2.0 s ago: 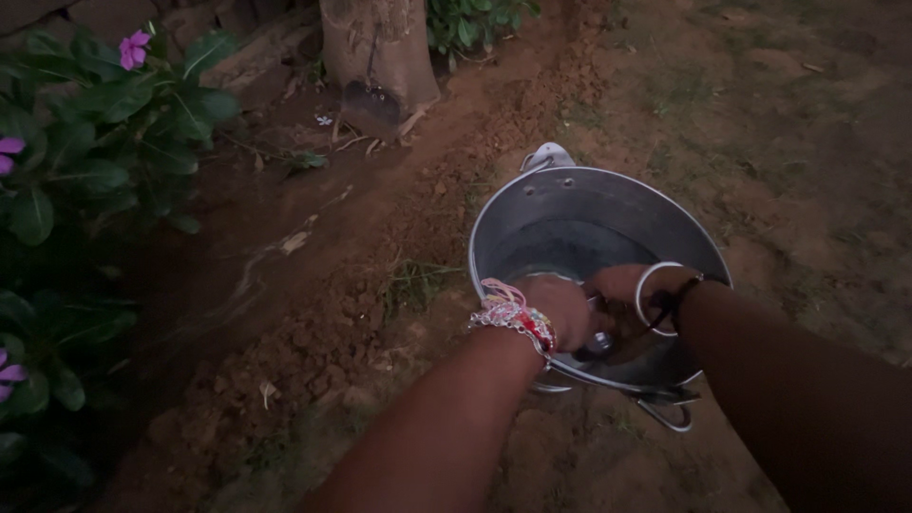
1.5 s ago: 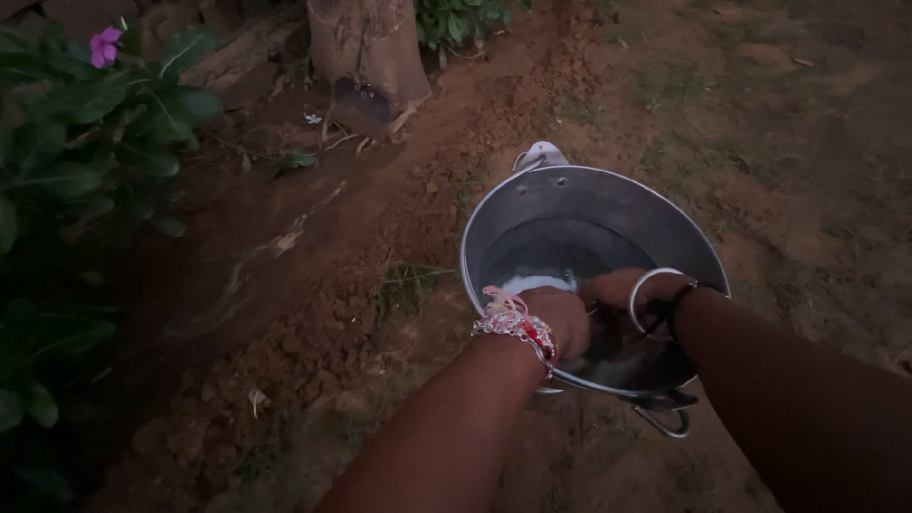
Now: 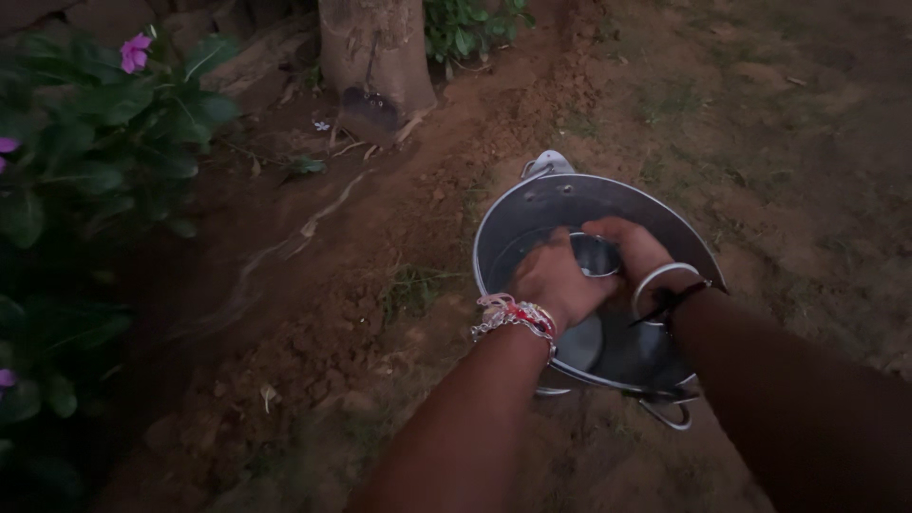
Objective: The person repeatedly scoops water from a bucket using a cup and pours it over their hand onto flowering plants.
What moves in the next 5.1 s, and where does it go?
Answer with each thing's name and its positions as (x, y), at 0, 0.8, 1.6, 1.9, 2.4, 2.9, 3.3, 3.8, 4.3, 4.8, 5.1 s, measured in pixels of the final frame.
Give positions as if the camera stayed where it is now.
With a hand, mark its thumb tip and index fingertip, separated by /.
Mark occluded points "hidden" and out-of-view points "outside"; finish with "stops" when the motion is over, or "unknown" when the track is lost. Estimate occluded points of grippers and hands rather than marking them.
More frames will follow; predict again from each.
small steel cup with handle: (594, 258) (603, 237) (614, 243) (614, 240) (617, 239) (614, 217) (583, 138) (416, 68) (170, 15) outside outside
left hand: (619, 287)/(565, 244) (636, 254)/(571, 191) (634, 284)/(574, 198) (638, 280)/(582, 210) (629, 282)/(574, 195) (600, 255)/(529, 157) (558, 200)/(465, 124) (442, 117)/(363, 46) (201, 55)/outside outside outside
right hand: (589, 223)/(575, 239) (614, 186)/(581, 206) (622, 200)/(599, 213) (629, 204)/(611, 215) (630, 200)/(615, 216) (634, 171)/(582, 189) (605, 66)/(554, 104) outside/(390, 34) outside outside outside

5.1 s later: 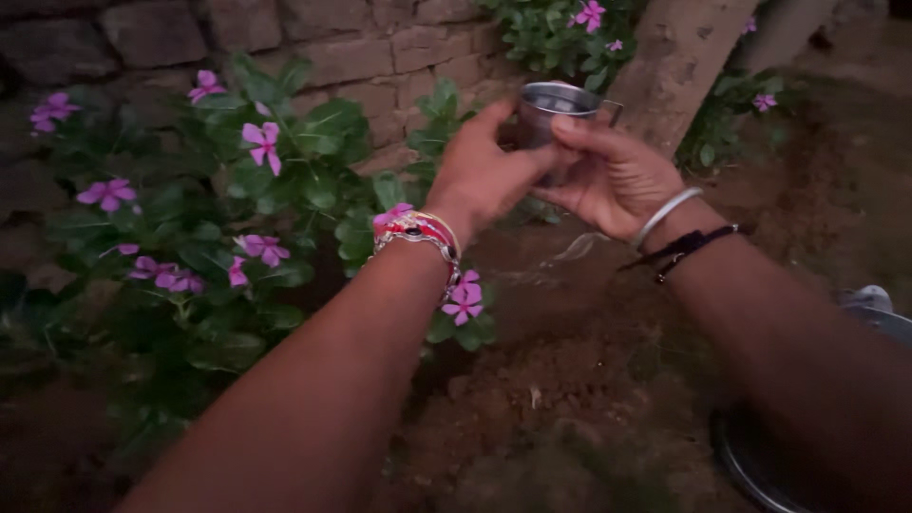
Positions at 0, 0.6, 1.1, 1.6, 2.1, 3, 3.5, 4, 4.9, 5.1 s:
small steel cup with handle: (556, 123) (547, 86) (459, 58) (338, 51) (261, 47) (168, 56) (194, 70) (204, 70) (195, 83) (189, 85)
left hand: (565, 146)/(540, 110) (555, 124)/(533, 76) (377, 68)/(412, 77) (282, 81)/(300, 81) (169, 86)/(177, 76) (204, 117)/(212, 109) (191, 114)/(207, 110) (100, 73)/(203, 84) (40, 72)/(186, 98) (35, 81)/(170, 113)
right hand: (565, 126)/(541, 109) (551, 79)/(537, 64) (427, 24)/(443, 26) (292, 18)/(320, 25) (201, 20)/(243, 31) (95, 35)/(147, 44) (136, 57)/(187, 60) (148, 55)/(195, 63) (145, 70)/(183, 83) (143, 79)/(182, 90)

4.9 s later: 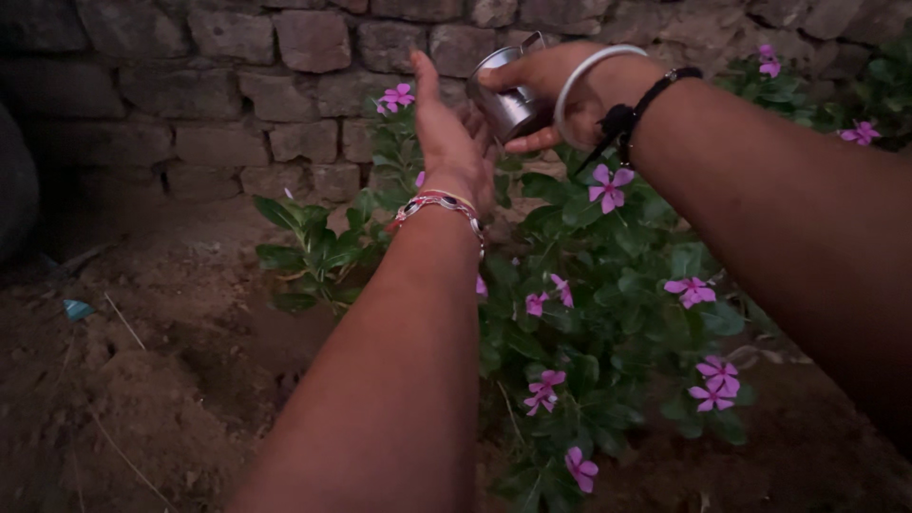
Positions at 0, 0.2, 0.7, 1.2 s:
small steel cup with handle: (510, 95) (501, 95) (491, 102) (502, 109)
left hand: (411, 60)/(470, 101) (401, 66)/(448, 110) (399, 73)/(438, 120) (408, 77)/(423, 98)
right hand: (484, 76)/(491, 91) (476, 83)/(485, 97) (464, 91)/(481, 98) (474, 102)/(495, 121)

